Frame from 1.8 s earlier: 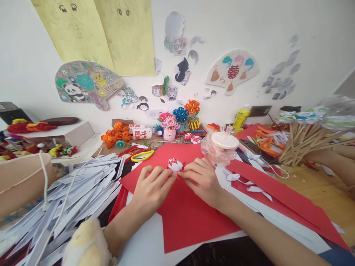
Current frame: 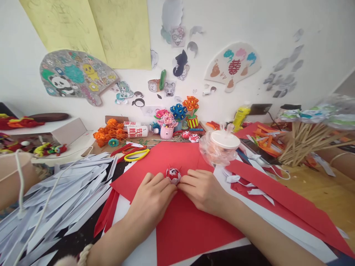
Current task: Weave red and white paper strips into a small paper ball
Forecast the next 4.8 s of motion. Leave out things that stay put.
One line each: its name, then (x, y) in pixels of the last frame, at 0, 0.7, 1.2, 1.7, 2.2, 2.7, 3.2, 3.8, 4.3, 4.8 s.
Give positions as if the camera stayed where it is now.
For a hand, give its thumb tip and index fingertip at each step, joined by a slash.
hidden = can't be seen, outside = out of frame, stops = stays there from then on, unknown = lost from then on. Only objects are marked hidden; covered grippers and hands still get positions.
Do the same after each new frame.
red and white woven paper ball: (174, 176) (173, 174) (173, 176) (176, 175) (181, 180) (181, 184) (190, 199) (192, 204) (194, 207) (194, 207)
left hand: (175, 187)/(173, 196) (170, 183)/(174, 187) (172, 182)/(174, 184) (175, 184)/(177, 185) (179, 180)/(181, 191) (179, 181)/(179, 192) (185, 197)/(183, 207) (188, 195)/(186, 204) (192, 199)/(186, 208) (192, 199)/(185, 205)
right hand: (183, 186)/(181, 191) (179, 184)/(181, 188) (184, 182)/(180, 191) (184, 181)/(180, 190) (171, 198)/(170, 175) (173, 202)/(169, 172) (194, 191)/(173, 186) (198, 204)/(191, 208) (195, 200)/(189, 211) (194, 196)/(189, 216)

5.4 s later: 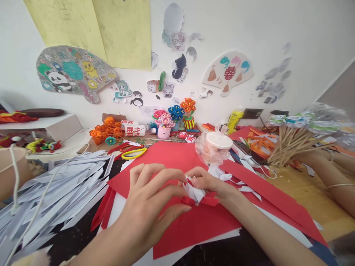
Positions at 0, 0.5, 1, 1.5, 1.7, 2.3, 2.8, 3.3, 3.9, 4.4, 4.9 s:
red and white woven paper ball: (193, 192) (199, 202) (197, 202) (196, 203) (195, 197) (195, 197) (196, 204) (200, 214) (198, 201) (189, 182) (182, 174)
left hand: (183, 198)/(187, 199) (194, 219)/(201, 226) (195, 210)/(194, 216) (187, 196)/(188, 209) (190, 189)/(188, 208) (186, 189)/(186, 203) (198, 198)/(189, 207) (200, 208)/(192, 215) (181, 184)/(186, 192) (181, 190)/(183, 183) (182, 187)/(184, 183)
right hand: (190, 182)/(188, 196) (192, 206)/(182, 204) (186, 195)/(183, 203) (184, 191)/(185, 203) (184, 185)/(188, 205) (184, 185)/(187, 205) (189, 196)/(186, 205) (192, 206)/(188, 215) (202, 194)/(184, 201) (197, 180)/(177, 175) (179, 175)/(175, 178)

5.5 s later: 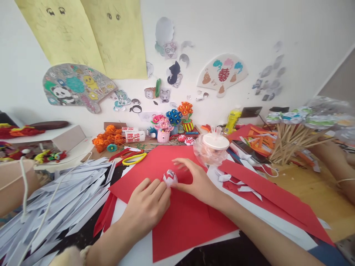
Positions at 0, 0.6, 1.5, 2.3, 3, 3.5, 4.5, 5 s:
red and white woven paper ball: (170, 179) (168, 175) (169, 176) (168, 177) (173, 175) (178, 182) (178, 187) (181, 191)
left hand: (168, 190)/(167, 199) (165, 188)/(163, 199) (165, 184)/(169, 187) (166, 188)/(169, 194) (167, 184)/(171, 186) (170, 181)/(170, 189) (175, 186)/(169, 190) (175, 191)/(171, 196)
right hand: (171, 185)/(173, 166) (175, 184)/(177, 192) (176, 182)/(172, 187) (177, 184)/(174, 192) (178, 180)/(176, 188) (170, 199)/(168, 171) (172, 205)/(174, 192) (172, 212)/(172, 197)

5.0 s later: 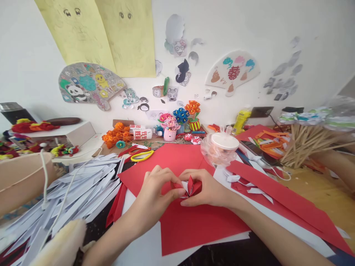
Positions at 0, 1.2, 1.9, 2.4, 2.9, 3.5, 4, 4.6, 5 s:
red and white woven paper ball: (189, 188) (190, 191) (192, 197) (194, 198) (189, 187) (190, 190) (188, 184) (186, 193) (183, 180)
left hand: (184, 188)/(180, 193) (186, 190)/(188, 190) (185, 198)/(191, 194) (186, 200)/(193, 198) (184, 185)/(180, 186) (185, 183)/(179, 190) (183, 180)/(179, 189) (170, 182)/(178, 191) (176, 179)/(176, 176)
right hand: (180, 208)/(180, 194) (186, 212)/(187, 199) (191, 217)/(187, 206) (192, 220)/(187, 206) (184, 208)/(177, 182) (187, 209)/(183, 186) (193, 199)/(178, 168) (190, 210)/(175, 180) (180, 193)/(176, 171)

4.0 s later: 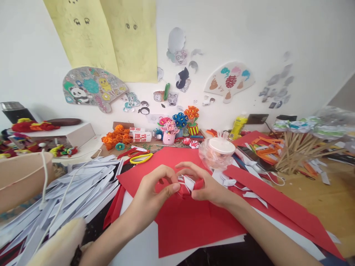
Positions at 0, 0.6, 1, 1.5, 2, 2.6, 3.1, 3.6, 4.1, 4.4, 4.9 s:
red and white woven paper ball: (186, 185) (184, 194) (181, 182) (179, 174) (180, 175) (178, 172) (180, 174) (182, 174) (182, 175) (182, 174) (182, 178)
left hand: (182, 181)/(177, 191) (168, 183)/(176, 192) (175, 181)/(175, 179) (173, 178)/(172, 166) (173, 179)/(175, 165) (172, 177)/(173, 163) (177, 181)/(178, 167) (179, 181)/(180, 167) (176, 182)/(178, 167) (180, 185)/(179, 165) (180, 184)/(180, 170)
right hand: (190, 200)/(176, 170) (188, 211)/(173, 182) (178, 194)/(175, 173) (179, 185)/(179, 166) (183, 189)/(180, 164) (185, 179)/(184, 166) (182, 183)/(183, 166) (186, 181)/(185, 162) (185, 183)/(184, 165) (183, 182)/(184, 165) (185, 184)/(176, 172)

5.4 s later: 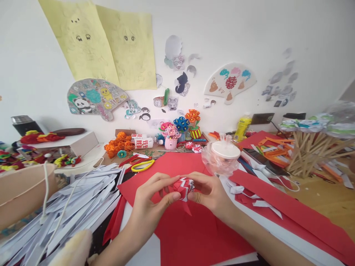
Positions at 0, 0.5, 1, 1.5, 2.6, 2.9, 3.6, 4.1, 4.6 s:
red and white woven paper ball: (184, 188) (184, 185) (185, 187) (185, 192) (185, 187) (185, 185) (182, 191) (175, 184) (175, 187)
left hand: (180, 192)/(182, 178) (182, 192)/(182, 175) (179, 192)/(182, 176) (184, 197)/(183, 189) (178, 199)/(184, 193) (175, 197)/(187, 194) (181, 213)/(182, 216) (176, 198)/(176, 201) (177, 202)/(177, 208)
right hand: (186, 194)/(178, 179) (187, 193)/(180, 177) (185, 197)/(182, 177) (183, 200)/(178, 185) (187, 187)/(181, 186) (187, 186)/(179, 182) (180, 196)/(177, 181) (181, 200)/(183, 194) (187, 196)/(185, 203)

